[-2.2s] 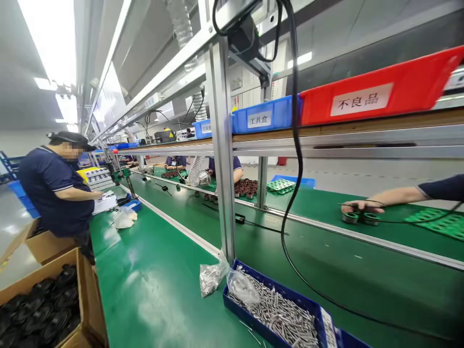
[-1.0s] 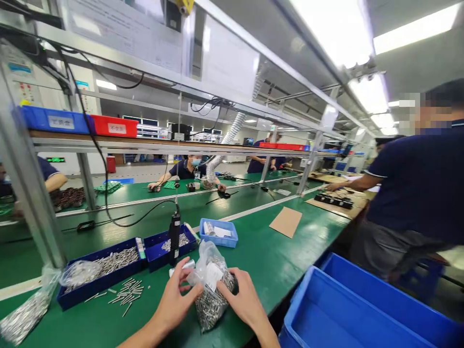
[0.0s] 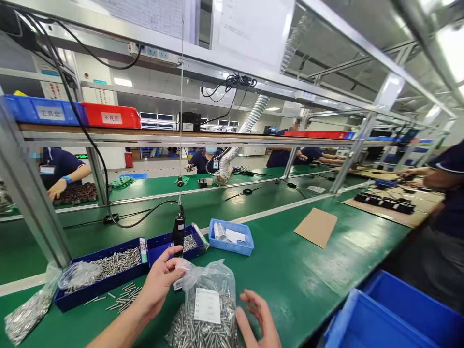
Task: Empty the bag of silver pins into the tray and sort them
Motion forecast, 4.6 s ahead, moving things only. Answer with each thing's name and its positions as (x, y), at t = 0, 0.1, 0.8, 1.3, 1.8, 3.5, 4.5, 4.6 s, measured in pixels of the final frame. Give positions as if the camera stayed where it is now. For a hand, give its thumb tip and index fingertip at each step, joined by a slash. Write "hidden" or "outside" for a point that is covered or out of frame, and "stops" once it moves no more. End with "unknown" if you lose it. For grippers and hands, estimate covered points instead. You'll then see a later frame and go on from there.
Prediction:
large clear bag of silver pins: (207, 311) (206, 310) (197, 325) (196, 327) (202, 329) (195, 333) (198, 312) (194, 312)
small clear bag of metal parts: (78, 276) (78, 276) (78, 276) (81, 257) (89, 336) (76, 333) stops
left hand: (188, 267)/(182, 248) (189, 269)/(184, 249) (176, 302)/(188, 269) (68, 257)/(80, 248) (96, 335)/(125, 285) (191, 279)/(189, 266) outside/(178, 292) outside/(175, 294)
right hand: (239, 301)/(243, 284) (238, 284)/(241, 266) (208, 279)/(207, 271) (203, 285)/(201, 281) (194, 273)/(198, 276) (184, 285)/(182, 280) outside/(217, 316) outside/(214, 323)

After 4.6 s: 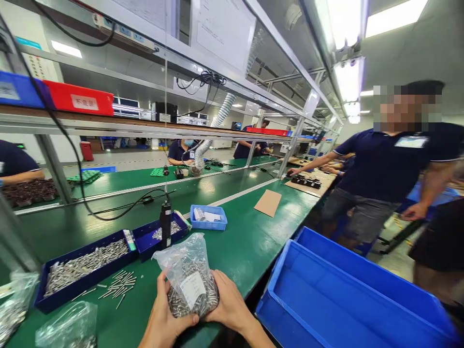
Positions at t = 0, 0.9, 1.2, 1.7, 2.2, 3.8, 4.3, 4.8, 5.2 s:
large clear bag of silver pins: (188, 278) (109, 259) (110, 262) (86, 263) (89, 267) (75, 249) stops
left hand: (198, 311)/(171, 268) (106, 280)/(85, 260) (101, 281)/(86, 262) unknown
right hand: (202, 320)/(205, 282) (130, 281)/(132, 256) (132, 283)/(131, 258) (101, 277)/(104, 269) (91, 274)/(102, 262) (93, 243)/(93, 227) unknown

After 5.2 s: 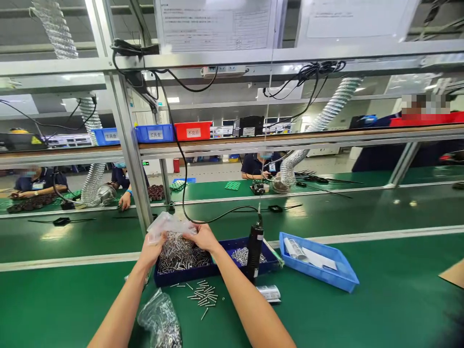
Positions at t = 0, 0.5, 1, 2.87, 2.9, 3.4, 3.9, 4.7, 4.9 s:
large clear bag of silver pins: (174, 242) (175, 240) (176, 238) (170, 233) (170, 233) (170, 230) (165, 226) (172, 217) (171, 215)
left hand: (169, 230)/(168, 220) (176, 240)/(172, 228) (177, 243)/(176, 232) (173, 238)/(175, 233) (174, 240)/(175, 234) (171, 234)/(171, 234) (164, 227)/(168, 229) (159, 225)/(157, 219) (152, 222)/(151, 216)
right hand: (181, 236)/(183, 230) (189, 236)/(191, 235) (192, 234)/(192, 235) (180, 239)/(177, 236) (180, 241)/(177, 237) (176, 238)/(173, 235) (176, 231)/(174, 237) (185, 224)/(178, 232) (187, 222)/(180, 230)

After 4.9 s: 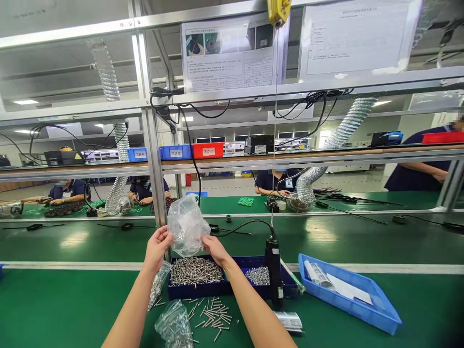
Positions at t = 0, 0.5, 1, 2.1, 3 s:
large clear bag of silver pins: (187, 226) (184, 233) (182, 231) (208, 230) (223, 233)
small clear bag of metal parts: (175, 327) (175, 327) (175, 327) (181, 339) outside
left hand: (171, 232)/(169, 226) (166, 231)/(163, 223) (151, 227)/(145, 219) (174, 311)/(174, 281) (165, 303)/(168, 301)
right hand: (202, 234)/(194, 243) (201, 233)/(199, 246) (208, 226)/(211, 241) (221, 228)/(219, 237) (191, 347)/(190, 346)

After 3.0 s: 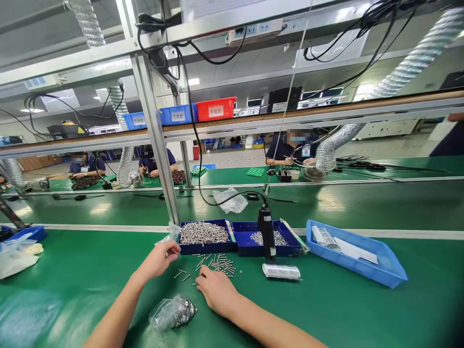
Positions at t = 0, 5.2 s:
light blue plastic tray: (353, 252) (241, 105)
right hand: (201, 288)/(200, 287) (242, 106)/(245, 98)

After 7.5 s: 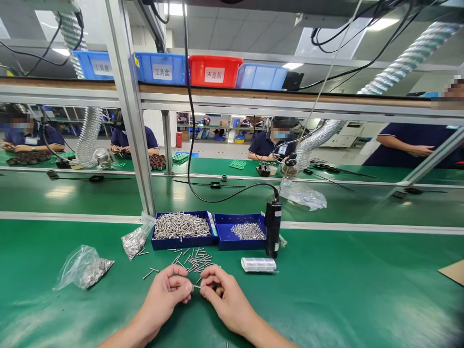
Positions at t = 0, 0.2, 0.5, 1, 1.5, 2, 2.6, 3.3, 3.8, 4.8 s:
silver pin: (196, 286) (196, 289) (197, 292) (202, 278) (210, 285) hidden hidden hidden hidden hidden
silver pin: (227, 344) (227, 344) (227, 344) (227, 344) (215, 314) (204, 286) (196, 283) (196, 287) (202, 288) hidden
left hand: (194, 284)/(186, 277) (196, 287)/(187, 278) (197, 290)/(188, 279) (189, 279)/(182, 272) (189, 279)/(182, 271) (194, 283)/(185, 275) (192, 281)/(183, 273) (190, 279)/(181, 271) (162, 247)/(152, 243) (174, 264)/(164, 262)
right hand: (202, 288)/(201, 281) (202, 291)/(200, 282) (200, 296)/(197, 284) (211, 278)/(207, 280) (232, 343)/(222, 347) (206, 286)/(202, 286) (200, 287)/(198, 285) (199, 293)/(193, 297) (207, 290)/(201, 286) (187, 274)/(184, 275)

